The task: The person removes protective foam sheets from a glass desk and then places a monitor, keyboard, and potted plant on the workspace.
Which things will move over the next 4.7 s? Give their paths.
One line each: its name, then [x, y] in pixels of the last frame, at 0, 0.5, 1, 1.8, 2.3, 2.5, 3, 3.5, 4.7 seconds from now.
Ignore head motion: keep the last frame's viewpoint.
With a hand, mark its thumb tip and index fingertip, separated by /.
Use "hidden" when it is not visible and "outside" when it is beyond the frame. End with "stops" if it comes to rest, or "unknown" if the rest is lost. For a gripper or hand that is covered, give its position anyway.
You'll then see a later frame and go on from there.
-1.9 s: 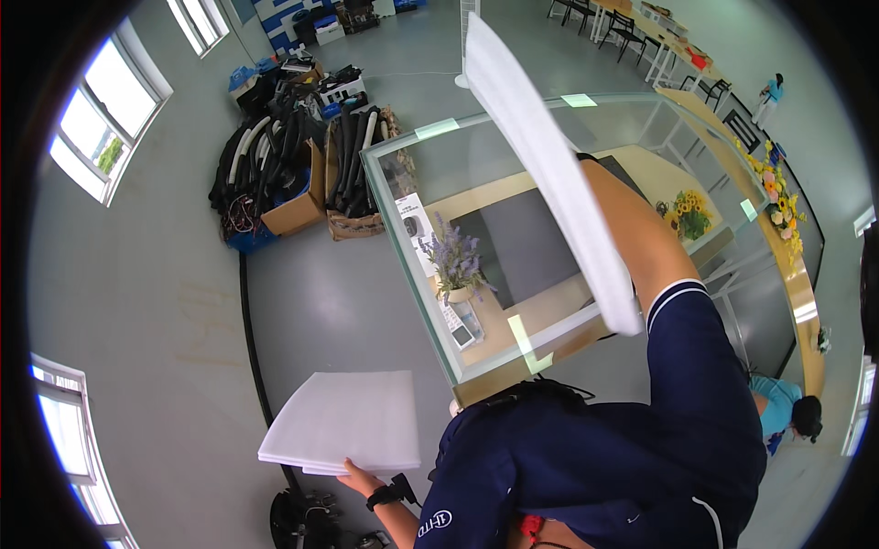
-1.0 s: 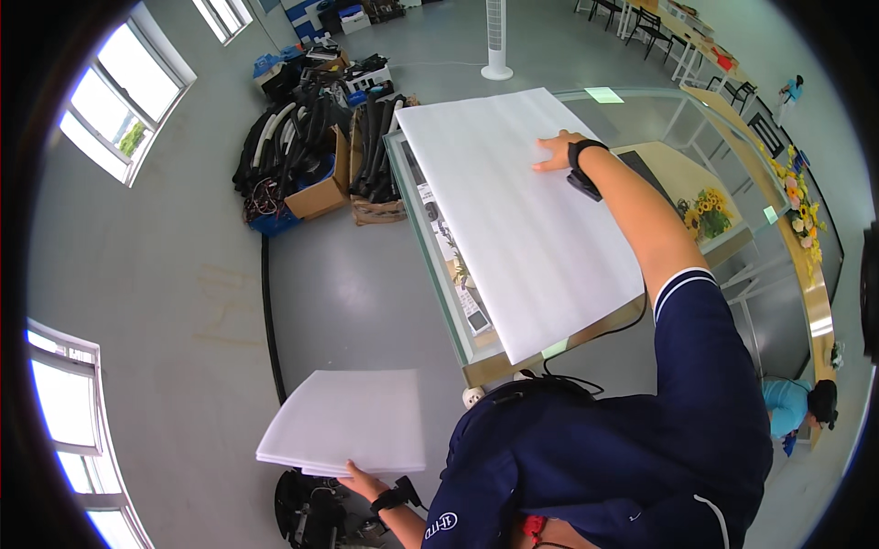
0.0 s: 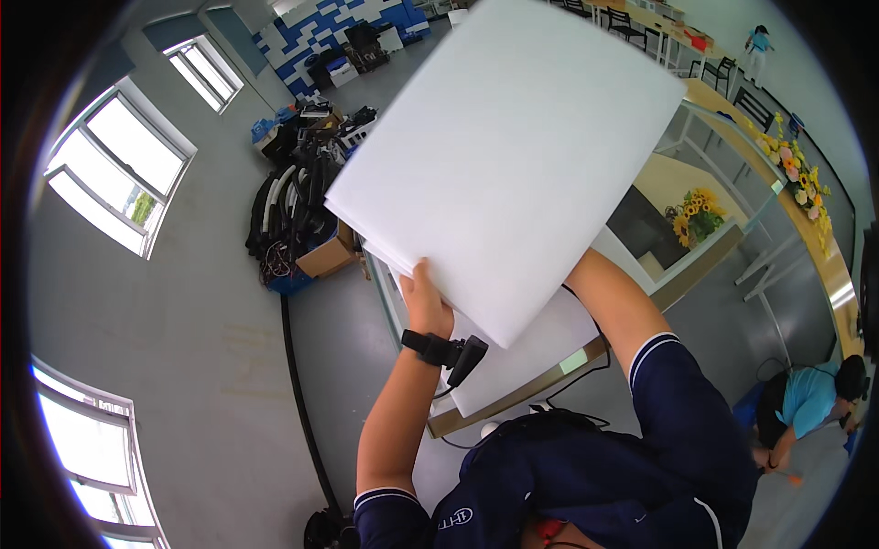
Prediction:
large white foam sheet: [529, 350] [531, 339] [481, 347] [471, 349] [460, 351] [462, 348] [459, 352] [453, 342] [453, 342]
stack of white foam sheets: [505, 165] [519, 214] [513, 218] [510, 222] [506, 223] [506, 222] [507, 216] [505, 225] [512, 223]
left hand: [415, 257]/[416, 249] [442, 269]/[449, 269] [419, 289]/[413, 291] [422, 290]/[415, 294] [420, 303]/[413, 318] [422, 312]/[413, 325] [459, 384]/[446, 351] [465, 417]/[456, 364] [451, 415]/[438, 369]
right hand: [502, 222]/[486, 211] [587, 234]/[555, 229] [567, 239]/[562, 233] [570, 243]/[568, 234] [566, 242]/[565, 232] [565, 244]/[567, 231] [565, 243]/[573, 229] [564, 242]/[575, 228] [587, 224]/[589, 213]

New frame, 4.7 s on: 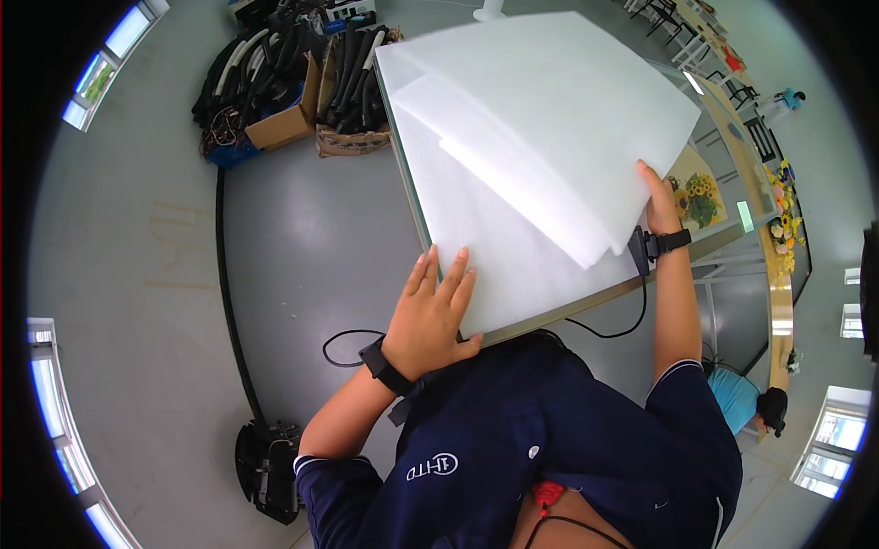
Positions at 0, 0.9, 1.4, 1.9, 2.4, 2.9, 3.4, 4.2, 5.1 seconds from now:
large white foam sheet: [492, 244] [492, 244] [492, 244] [507, 176] [549, 180] [533, 174] [549, 175] [537, 171] [509, 163]
stack of white foam sheets: [556, 130] [615, 164] [618, 157] [684, 184] [813, 283] [774, 160] [690, 142] [664, 141] [667, 134]
left hand: [475, 329]/[470, 270] [422, 147]/[422, 141] [436, 100]/[410, 90] [449, 114]/[436, 86] [426, 110]/[434, 88] [412, 118]/[428, 95] [445, 144]/[429, 112] [462, 231]/[448, 191] [422, 187]/[378, 149]
right hand: [641, 163]/[636, 153] [637, 178]/[630, 169] [626, 183]/[620, 174] [719, 256]/[723, 246] [831, 296]/[846, 291] [757, 206]/[764, 186] [677, 182]/[665, 154] [617, 162]/[590, 133] [625, 170]/[595, 140]

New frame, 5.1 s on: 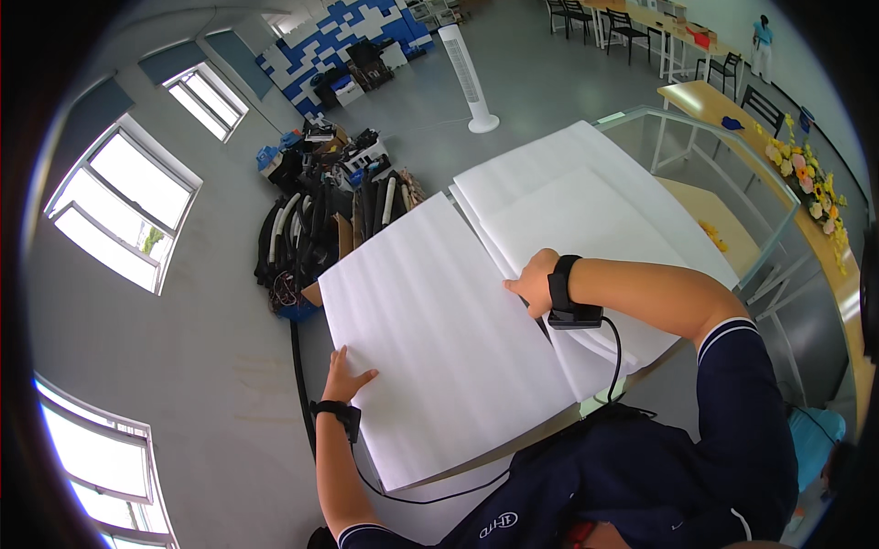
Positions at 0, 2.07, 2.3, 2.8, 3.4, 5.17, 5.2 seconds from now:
large white foam sheet: [433, 336] [454, 359] [444, 372] [443, 364] [433, 327] [457, 347] [457, 347]
stack of white foam sheets: [591, 226] [622, 261] [614, 263] [610, 257] [599, 249] [596, 270] [596, 270]
left hand: [375, 370]/[345, 344] [380, 444]/[369, 411] [414, 489]/[400, 458] [408, 440]/[395, 410] [409, 332]/[378, 333] [489, 243]/[486, 218] [489, 243]/[486, 218]
right hand: [541, 304]/[510, 280] [534, 294]/[520, 277] [527, 296]/[513, 280] [515, 311]/[511, 284] [509, 323]/[514, 301] [731, 331]/[733, 316] [727, 333]/[729, 318]

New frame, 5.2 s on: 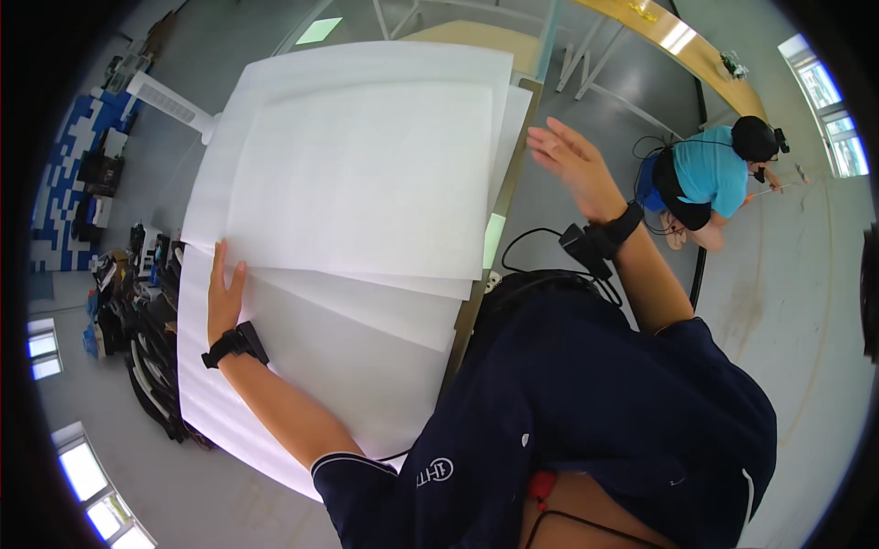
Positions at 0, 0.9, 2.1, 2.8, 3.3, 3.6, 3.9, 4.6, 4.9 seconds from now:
stack of white foam sheets: [360, 183] [362, 175] [353, 183] [350, 187] [343, 188] stops
left hand: [240, 259]/[224, 238] [247, 256]/[225, 233] [277, 280]/[222, 238] unknown
right hand: [550, 138]/[542, 121] [497, 119]/[487, 110] [496, 140]/[498, 137] [496, 145]/[498, 139] [501, 165]/[503, 158] [509, 161]/[510, 164] [510, 157]/[512, 160] [431, 341]/[402, 331] [429, 341]/[399, 329]

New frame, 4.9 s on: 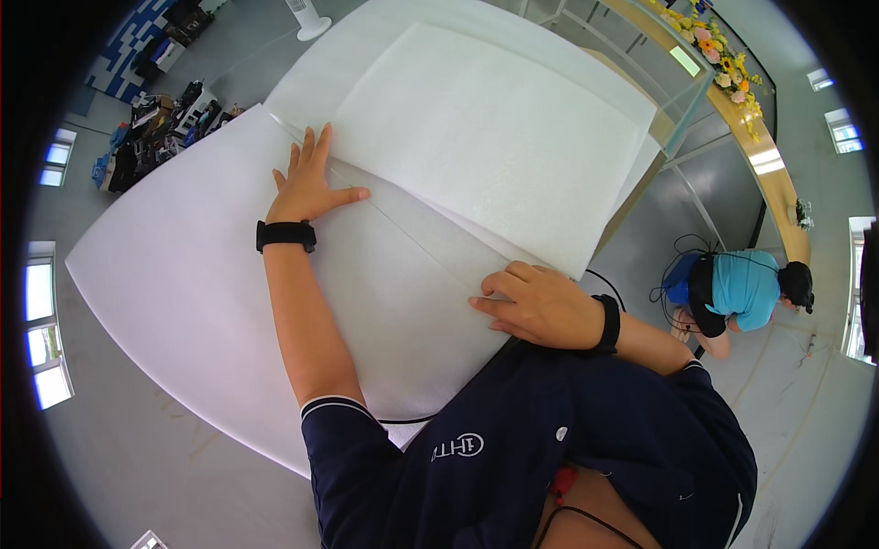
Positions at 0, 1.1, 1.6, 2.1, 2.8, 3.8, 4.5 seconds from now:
right hand: [503, 325]/[483, 301] [516, 333]/[492, 305] [523, 334]/[495, 306] [521, 331]/[497, 307] [521, 331]/[498, 305] [525, 331]/[524, 307] [528, 330]/[522, 304]

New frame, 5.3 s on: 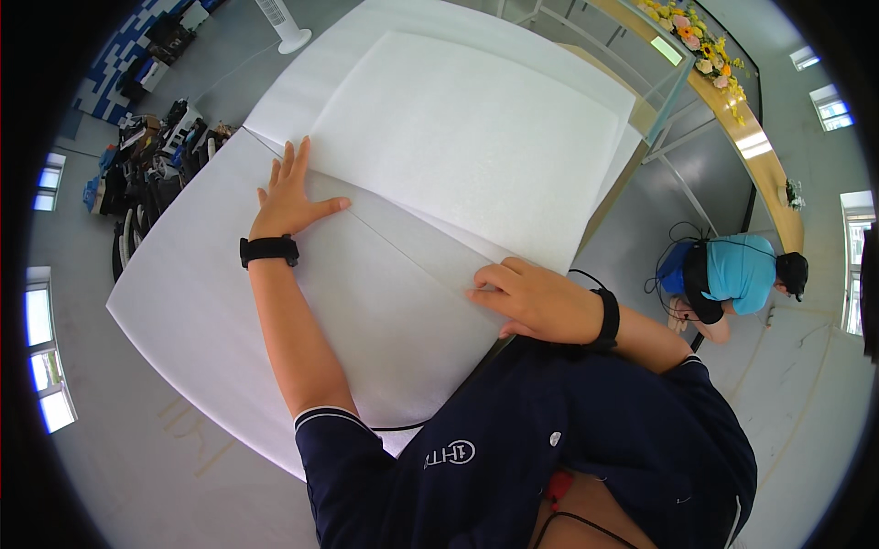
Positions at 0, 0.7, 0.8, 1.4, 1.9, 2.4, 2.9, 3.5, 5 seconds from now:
right hand: [507, 332]/[476, 293] [506, 320]/[493, 300] [497, 310]/[479, 295] [494, 314]/[482, 295] [500, 311]/[487, 297] [495, 311]/[478, 290] [501, 317]/[485, 296] [591, 177]/[610, 133] [640, 135]/[648, 112]

